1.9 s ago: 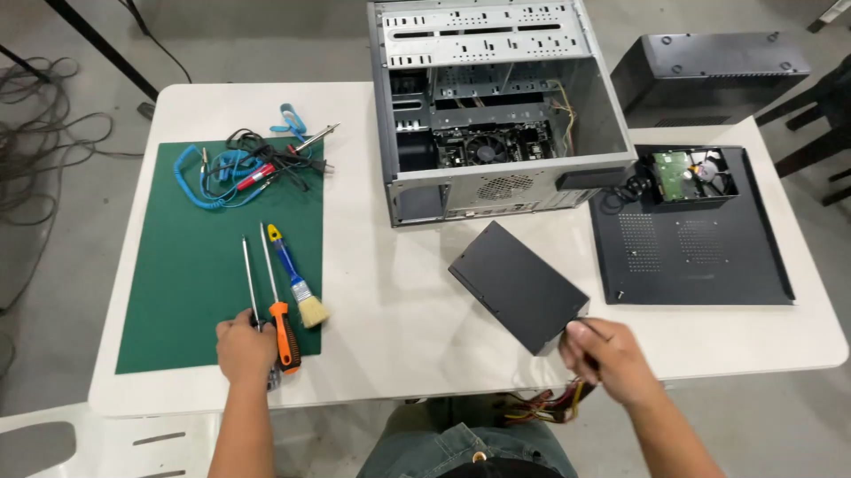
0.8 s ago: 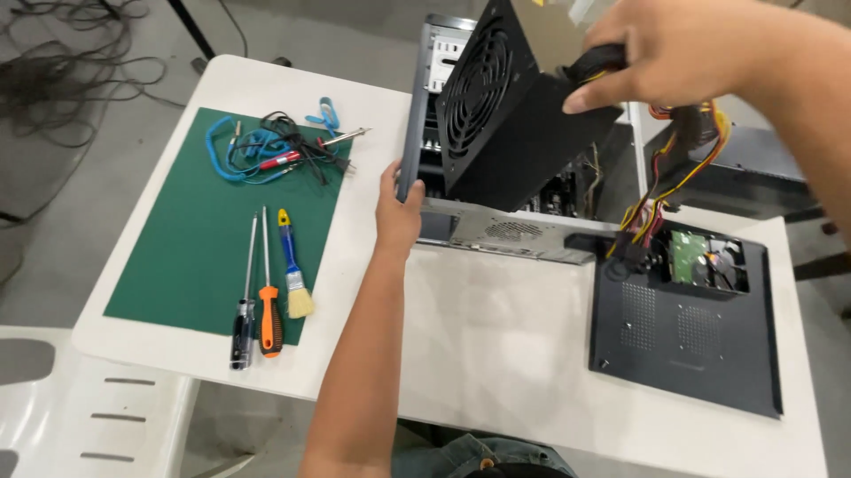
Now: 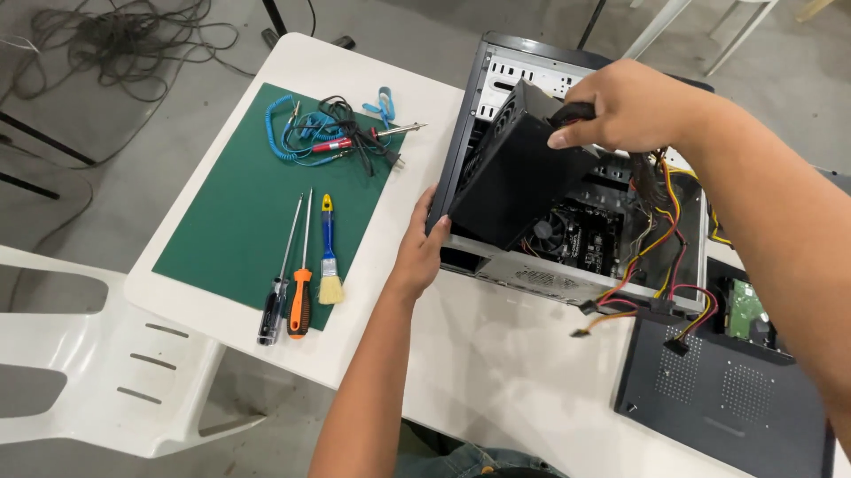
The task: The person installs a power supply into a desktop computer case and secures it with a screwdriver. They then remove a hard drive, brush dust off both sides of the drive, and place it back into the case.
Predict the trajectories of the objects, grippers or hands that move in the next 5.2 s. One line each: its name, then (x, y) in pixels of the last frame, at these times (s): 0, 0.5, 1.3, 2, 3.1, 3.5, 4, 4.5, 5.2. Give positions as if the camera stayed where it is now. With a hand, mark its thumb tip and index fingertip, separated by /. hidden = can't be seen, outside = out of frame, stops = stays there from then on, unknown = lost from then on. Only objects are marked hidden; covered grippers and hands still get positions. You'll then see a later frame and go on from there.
black power supply with cables: (521, 170) (516, 176) (588, 113) (519, 116) (545, 182) (559, 170) (623, 187) (558, 220) (496, 213)
left hand: (445, 215)/(435, 186) (443, 219)/(433, 189) (552, 216)/(460, 92) (620, 52)/(567, 20) (585, 78)/(521, 126) (592, 95)/(527, 109) (637, 45)/(556, 138) (546, 160)/(516, 188) (569, 281)/(501, 234)
right hand: (553, 144)/(608, 126) (541, 145)/(569, 127) (704, 22)/(695, 51) (669, 256)/(680, 260) (627, 269)/(609, 222) (634, 202)/(638, 184) (635, 247)/(683, 106) (600, 276)/(569, 150) (525, 178)/(517, 125)

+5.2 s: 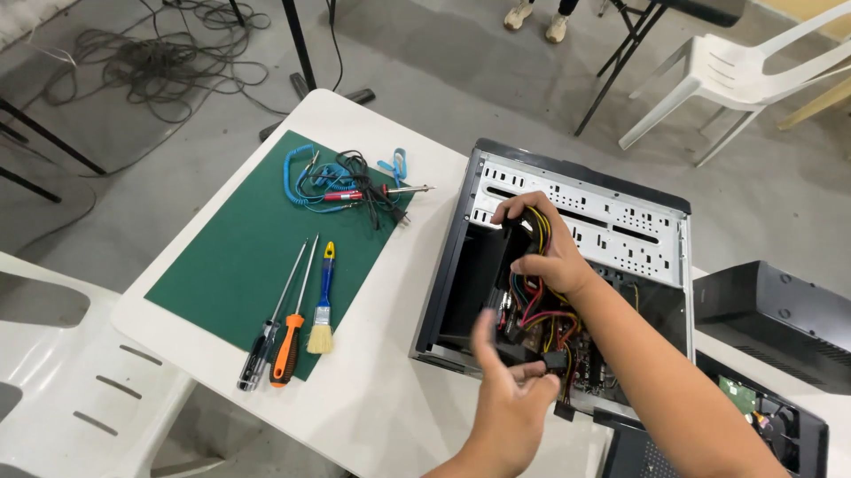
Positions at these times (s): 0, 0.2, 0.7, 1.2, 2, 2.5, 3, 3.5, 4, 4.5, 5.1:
black power supply with cables: (487, 295) (492, 293) (505, 296) (509, 301) (484, 308) (467, 316) (474, 327) (475, 322) (479, 318) (481, 317) (473, 321)
left hand: (551, 373)/(490, 314) (557, 367)/(513, 311) (554, 383)/(514, 325) (460, 366)/(478, 334) (510, 267)/(511, 240) (505, 276)/(506, 250) (515, 307)/(498, 241) (519, 316)/(523, 247) (511, 331)/(516, 280) (507, 337)/(511, 288) (508, 326)/(504, 286)
right hand: (517, 267)/(514, 218) (515, 248)/(514, 211) (523, 233)/(524, 201) (515, 229)/(504, 204) (473, 459)/(460, 424) (433, 394)/(443, 363) (417, 386)/(428, 360) (437, 393)/(436, 370) (455, 401)/(462, 378) (467, 420)/(470, 397) (421, 381)/(430, 357)

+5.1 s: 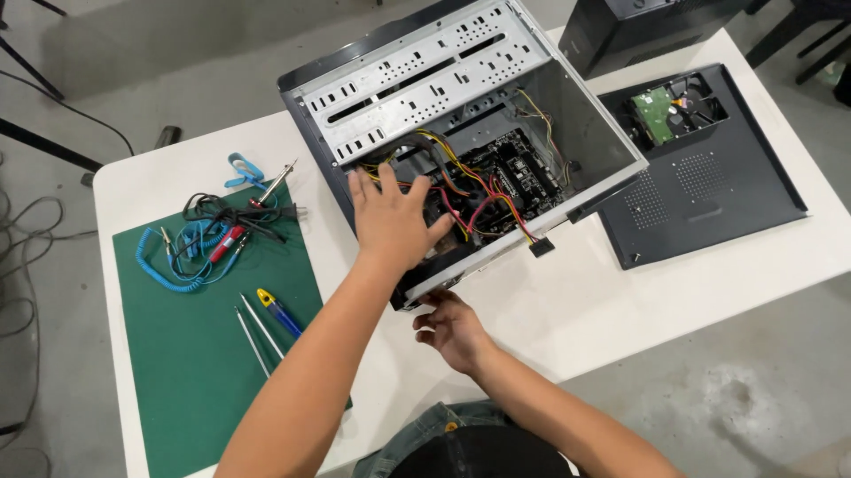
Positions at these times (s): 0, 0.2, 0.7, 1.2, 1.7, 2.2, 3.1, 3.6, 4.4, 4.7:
black power supply with cables: (425, 239) (417, 247) (404, 239) (396, 229) (402, 241) (390, 213) stops
screwdriver with black and clear handle: (254, 345) (254, 345) (254, 345) (254, 345) (254, 345) (259, 388) (407, 343) (838, 314) (842, 301) (819, 304)
left hand: (452, 218)/(420, 189) (450, 219)/(410, 192) (424, 211)/(409, 192) (416, 194)/(403, 179) (406, 219)/(403, 189) (318, 408)/(284, 400) (424, 362)/(412, 335) (647, 234)/(657, 218) (606, 229)/(623, 212) (672, 246)/(676, 255)
right hand: (432, 319)/(423, 294) (435, 334)/(424, 297) (428, 330)/(415, 292) (429, 327)/(411, 285) (496, 356)/(478, 342) (486, 348)/(471, 349) (611, 380)/(590, 356) (790, 358)/(769, 349) (801, 347)/(781, 337) (801, 352)/(771, 332)

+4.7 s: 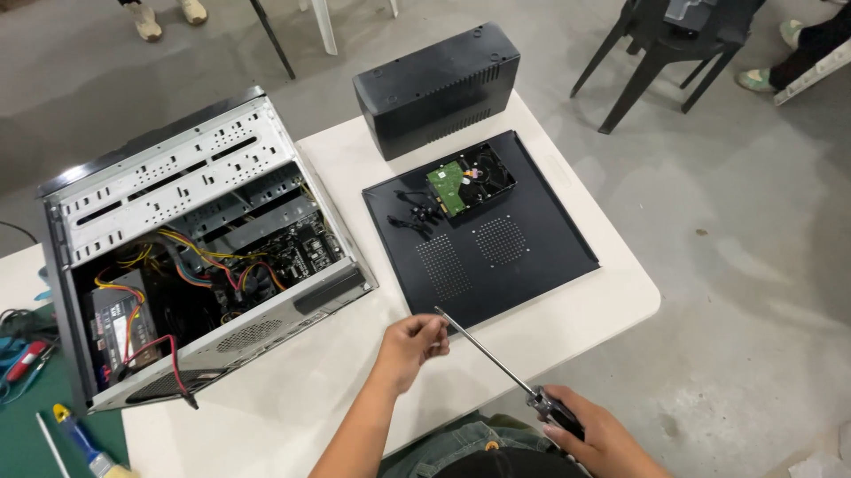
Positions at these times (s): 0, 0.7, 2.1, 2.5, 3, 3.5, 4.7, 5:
black power supply with cables: (125, 323) (125, 323) (134, 344) (146, 336) (155, 335) (159, 335) (173, 333) (174, 332)
screwdriver with black and clear handle: (519, 381) (449, 402) (184, 441) (185, 405) (189, 390) (278, 452) (270, 440) (268, 443)
small metal screw: hidden (355, 363) (182, 344) (209, 309) (240, 301) (248, 392) (251, 366) hidden
left hand: (439, 320)/(446, 328) (342, 364)/(355, 365) (133, 310)/(128, 287) (135, 294)/(121, 284) (160, 296)/(139, 286) (162, 294)/(146, 289) (168, 291)/(164, 286) (171, 290)/(167, 285)
right hand: (543, 422)/(538, 397) (500, 429)/(480, 395) outside/(192, 450) (157, 460)/(186, 397) (152, 435)/(168, 419) outside/(315, 455) (306, 470)/(315, 430) (302, 469)/(314, 431)

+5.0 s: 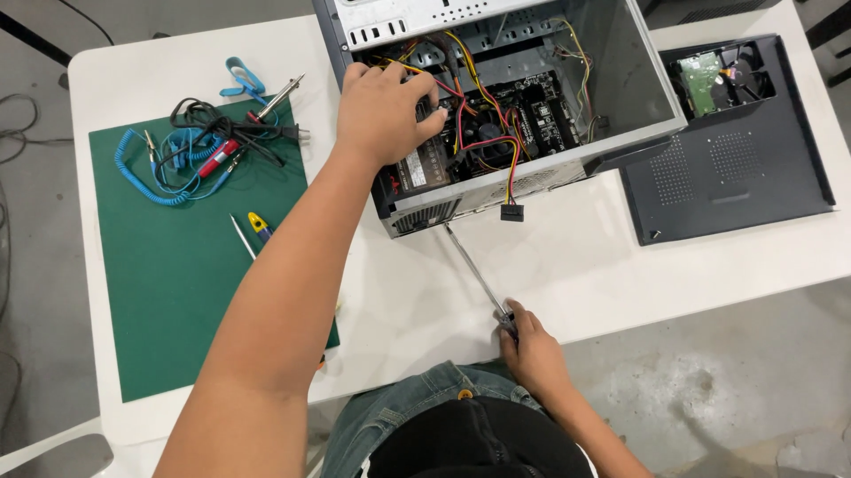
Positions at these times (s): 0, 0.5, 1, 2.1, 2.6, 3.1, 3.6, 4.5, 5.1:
right hand: (503, 332)/(510, 301) (503, 333)/(507, 300) (501, 333)/(508, 300) (499, 331)/(506, 298) (508, 326)/(513, 314) (522, 345)/(503, 342) (511, 357)/(506, 344) (513, 364)/(524, 351) (520, 353)/(500, 363)

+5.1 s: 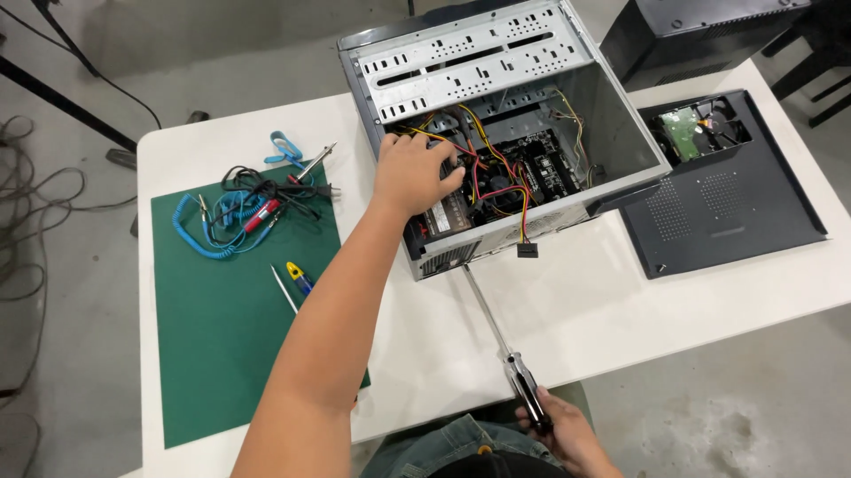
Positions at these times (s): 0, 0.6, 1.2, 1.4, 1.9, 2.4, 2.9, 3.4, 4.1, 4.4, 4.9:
left hand: (462, 167)/(449, 165) (455, 163)/(448, 165) (445, 160)/(447, 165) (445, 160)/(446, 165) (439, 158)/(447, 164) (440, 159)/(449, 163) (440, 159)/(451, 162) (439, 169)/(451, 154) (440, 163)/(435, 134) (444, 165)/(436, 135) (443, 158)/(429, 140)
right hand: (542, 390)/(523, 401) (522, 401)/(534, 386) (536, 393)/(534, 397) (542, 387)/(536, 384) (538, 395)/(550, 385) (542, 389)/(537, 395) (554, 382)/(529, 391) (531, 390)/(519, 395) (524, 389)/(544, 378) (525, 383)/(500, 396) (518, 389)/(536, 381)

